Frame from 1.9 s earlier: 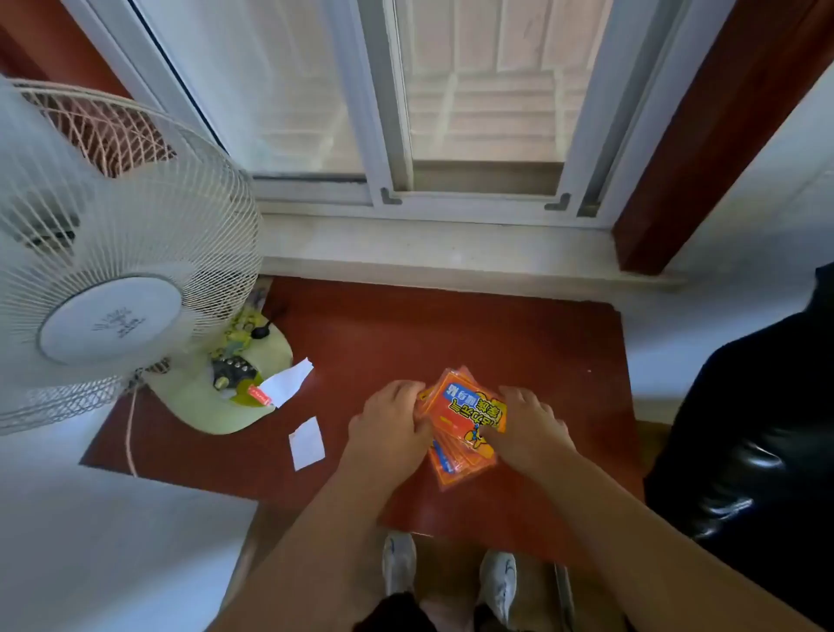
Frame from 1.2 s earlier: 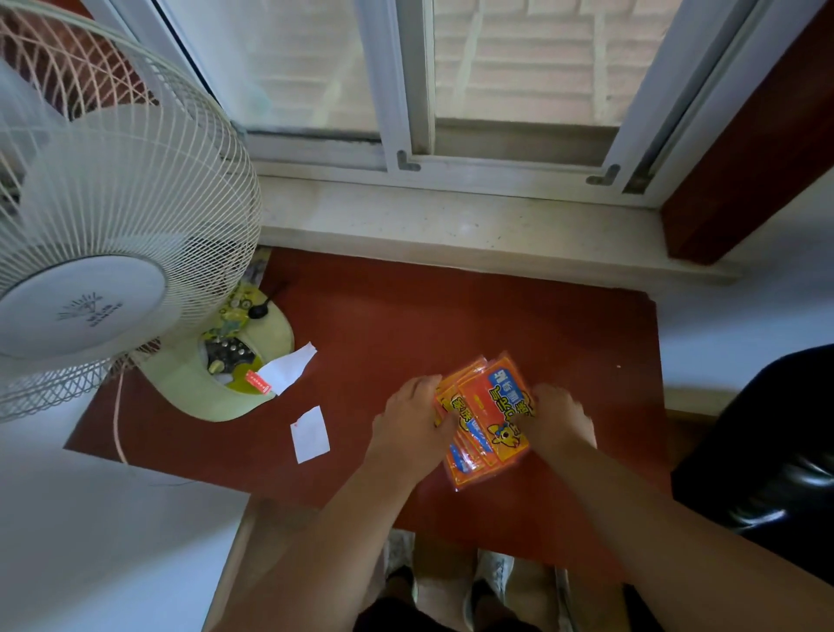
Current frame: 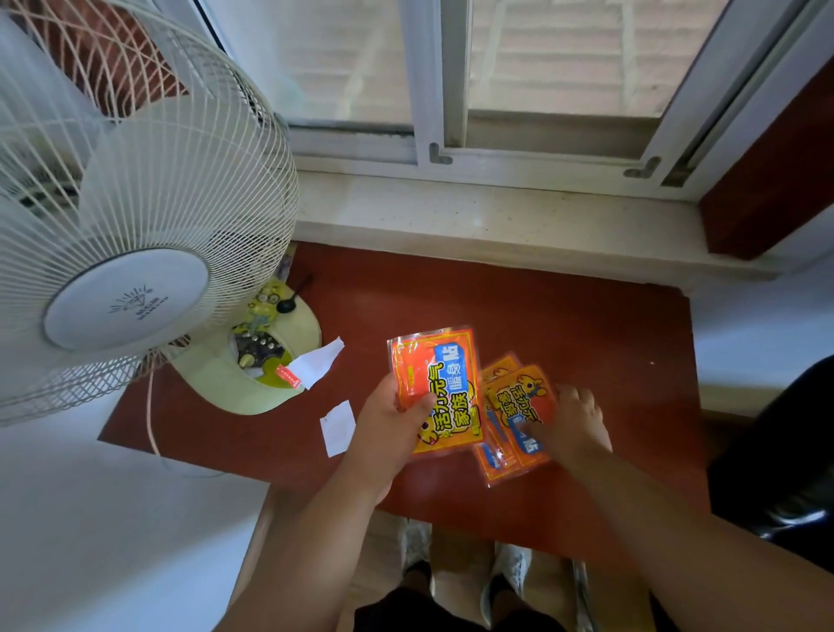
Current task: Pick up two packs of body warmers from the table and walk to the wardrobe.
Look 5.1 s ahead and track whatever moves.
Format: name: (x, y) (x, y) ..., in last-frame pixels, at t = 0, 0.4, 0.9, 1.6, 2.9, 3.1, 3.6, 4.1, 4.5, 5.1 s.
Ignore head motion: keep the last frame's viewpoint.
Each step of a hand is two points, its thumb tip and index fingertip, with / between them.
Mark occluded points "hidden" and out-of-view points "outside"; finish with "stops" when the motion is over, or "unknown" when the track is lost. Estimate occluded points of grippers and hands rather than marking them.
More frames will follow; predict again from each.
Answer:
orange body warmer pack: (437, 390) (456, 368) (550, 333) (649, 398) hidden hidden hidden hidden hidden hidden
orange body warmer pack: (524, 412) (559, 389) (735, 336) outside hidden hidden hidden hidden hidden hidden
left hand: (432, 398)/(434, 374) (453, 373)/(452, 346) (530, 342)/(541, 292) (639, 388)/(667, 357) unknown
right hand: (516, 427)/(555, 393) (564, 392)/(569, 388) (733, 358)/(749, 326) (818, 582)/outside unknown

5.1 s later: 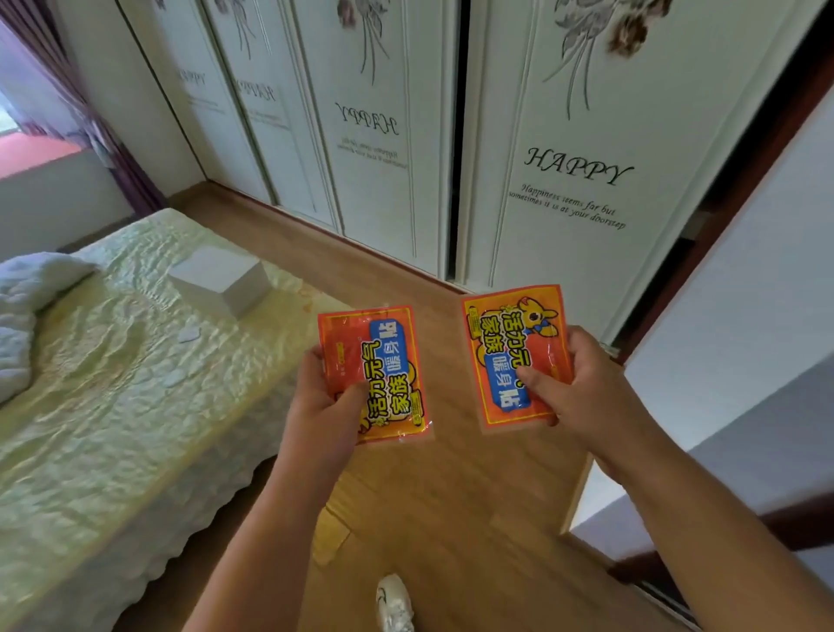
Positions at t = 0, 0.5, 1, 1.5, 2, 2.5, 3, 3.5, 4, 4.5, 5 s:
orange body warmer pack: (374, 374) (360, 248) (350, 207) (333, 172) (317, 131) (298, 113) (292, 95) (307, 86) (285, 83) (250, 70) (233, 68)
orange body warmer pack: (519, 357) (479, 258) (440, 205) (408, 158) (377, 124) (355, 109) (338, 91) (343, 81) (324, 80) (280, 65) (265, 66)
left hand: (363, 383)/(354, 349) (354, 250)/(351, 226) (343, 210)/(342, 191) (326, 174)/(321, 157) (311, 134)/(308, 121) (293, 116)/(289, 104) (288, 96)/(282, 87) (304, 89)/(298, 77) (283, 86)/(278, 77) (246, 73)/(241, 65) (230, 71)/(225, 63)
right hand: (514, 362)/(531, 337) (472, 260)/(491, 248) (437, 206)/(449, 197) (407, 160)/(414, 152) (375, 124)/(383, 118) (354, 111)/(360, 105) (339, 91)/(342, 87) (344, 82)/(346, 78) (325, 80)/(327, 77) (282, 66)/(283, 62) (266, 67)/(267, 64)

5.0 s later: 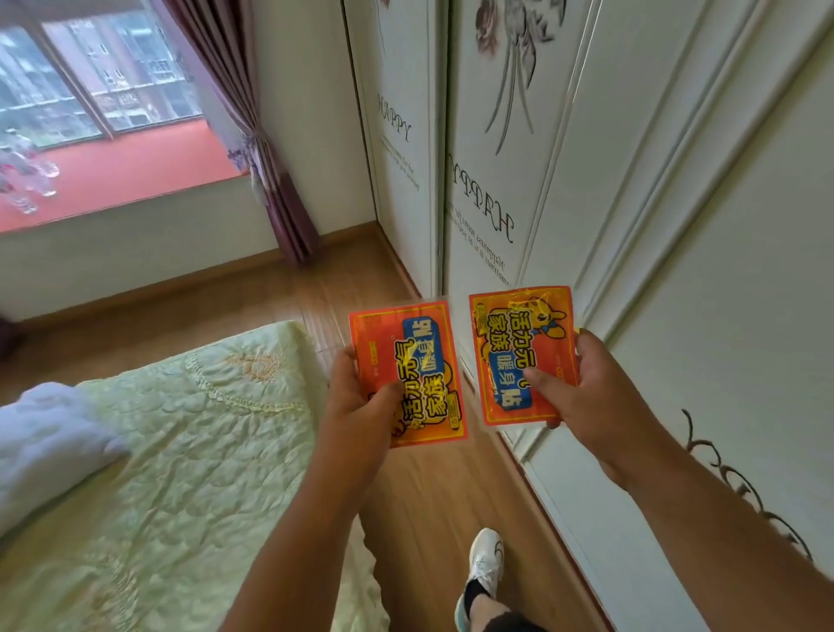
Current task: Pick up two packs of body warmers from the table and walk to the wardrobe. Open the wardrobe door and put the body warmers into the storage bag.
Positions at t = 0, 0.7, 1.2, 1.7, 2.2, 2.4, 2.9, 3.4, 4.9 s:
orange body warmer pack: (409, 373) (506, 212) (568, 196) (604, 207) (607, 205) (596, 196) (557, 177) (559, 185) (638, 220)
orange body warmer pack: (525, 354) (595, 214) (639, 223) (649, 207) hidden hidden hidden hidden hidden
white floral sliding wardrobe door: (743, 313) (743, 313) (743, 313) (743, 313) (743, 313) (743, 313) outside outside outside
left hand: (397, 381)/(392, 349) (493, 214)/(495, 186) (555, 196)/(572, 169) (595, 201)/(611, 179) (601, 198)/(608, 178) (586, 196)/(593, 173) (547, 171)/(552, 149) (550, 176)/(556, 156) (631, 206)/(635, 186)
right hand: (528, 365)/(537, 343) (594, 222)/(608, 208) (632, 233)/(652, 218) (640, 206)/(656, 204) (615, 214)/(631, 192) (603, 206)/(616, 189) (664, 124)/(748, 81) (656, 197)/(751, 113) (820, 279)/outside

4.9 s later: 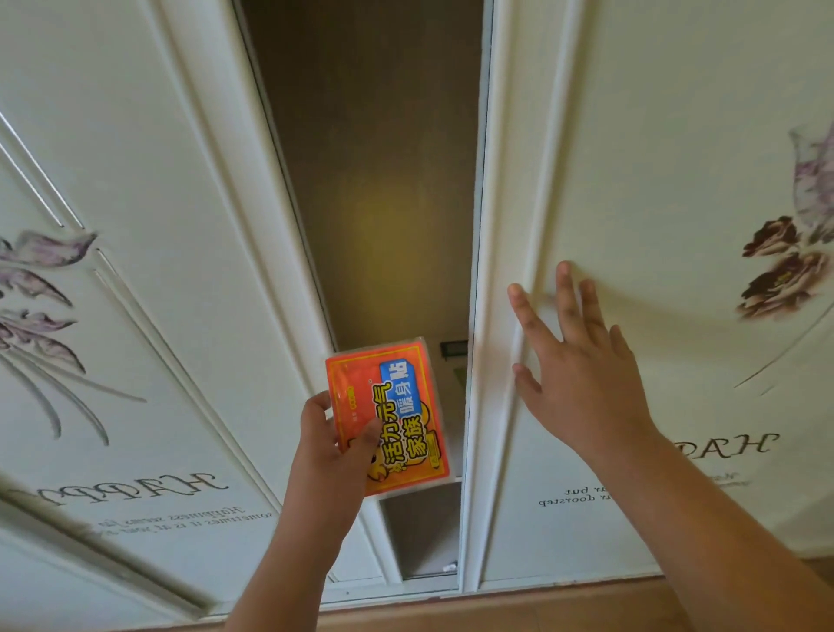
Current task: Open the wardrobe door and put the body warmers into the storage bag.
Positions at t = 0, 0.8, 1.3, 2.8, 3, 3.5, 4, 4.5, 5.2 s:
orange body warmer pack: (387, 418) (529, 386) (603, 379) (522, 400) (507, 396) (501, 384) (513, 403) (521, 423) (518, 413)
white floral sliding wardrobe door: (671, 280) outside outside (742, 403) stops
left hand: (371, 415)/(350, 394) (527, 384)/(508, 363) (603, 374)/(587, 352) (517, 402)/(497, 384) (501, 394)/(486, 376) (483, 401)/(473, 378) (518, 417)/(492, 393) (530, 431)/(500, 424) (504, 428)/(504, 418)
right hand: (518, 362)/(522, 281) (659, 344)/(696, 264) (753, 327)/(791, 255) (570, 397)/(568, 388) (546, 397)/(550, 390) (529, 384)/(530, 380) (538, 410)/(534, 400) (544, 429)/(543, 417) (530, 419)/(531, 414)

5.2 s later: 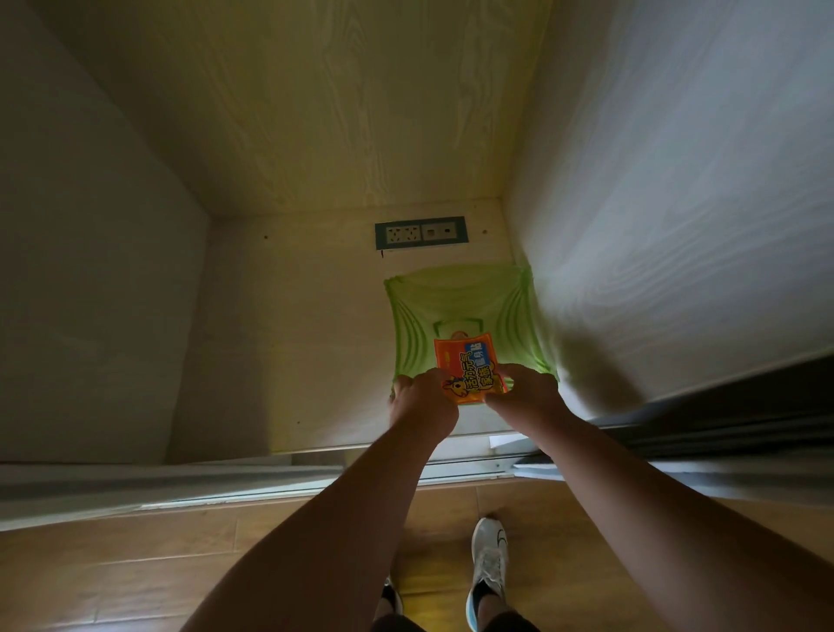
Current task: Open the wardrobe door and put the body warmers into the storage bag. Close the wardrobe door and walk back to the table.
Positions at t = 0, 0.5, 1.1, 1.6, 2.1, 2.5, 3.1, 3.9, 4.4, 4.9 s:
orange body warmer pack: (469, 367) (463, 345) (467, 350) (467, 350) (467, 350) (467, 350) hidden hidden hidden hidden
left hand: (442, 401)/(447, 375) (460, 377)/(444, 349) (445, 363)/(425, 311) (665, 522)/(661, 389) unknown
right hand: (483, 394)/(488, 372) (460, 374)/(478, 339) (503, 372)/(538, 315) (771, 616)/outside unknown

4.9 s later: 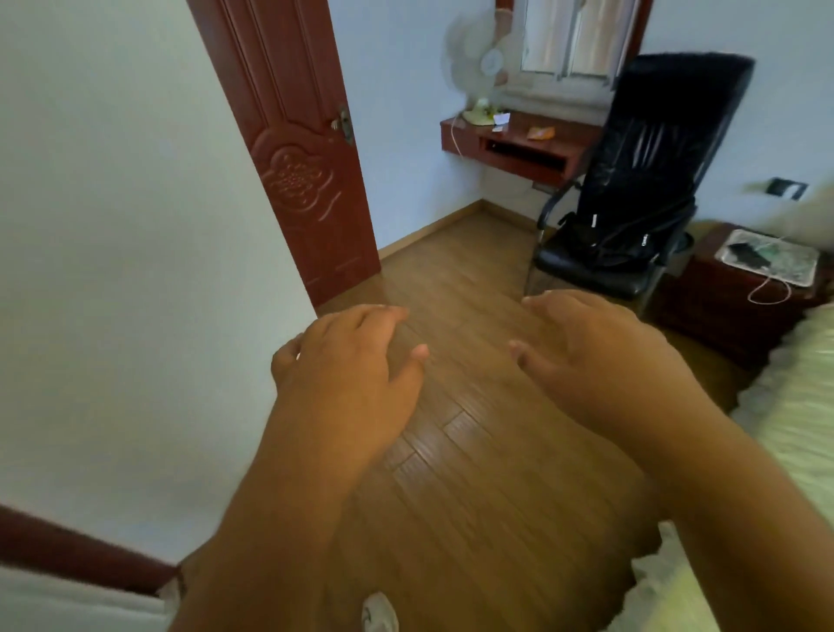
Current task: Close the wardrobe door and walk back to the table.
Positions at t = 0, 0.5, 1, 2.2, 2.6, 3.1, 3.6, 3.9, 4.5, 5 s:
left hand: (427, 340)/(403, 301) (481, 195)/(479, 173) (466, 157)/(468, 143) (518, 97)/(515, 90) (499, 78)/(499, 72) (479, 84)/(477, 80) (488, 68)/(484, 66) (489, 69)/(486, 68) (486, 59)/(486, 56) (495, 65)/(496, 63)
right hand: (501, 339)/(518, 288) (536, 208)/(566, 175) (509, 171)/(535, 149) (543, 102)/(553, 90) (521, 83)/(534, 72) (503, 85)/(513, 76) (509, 68)/(515, 62) (511, 69)/(516, 63) (507, 63)/(517, 60) (519, 69)/(529, 66)

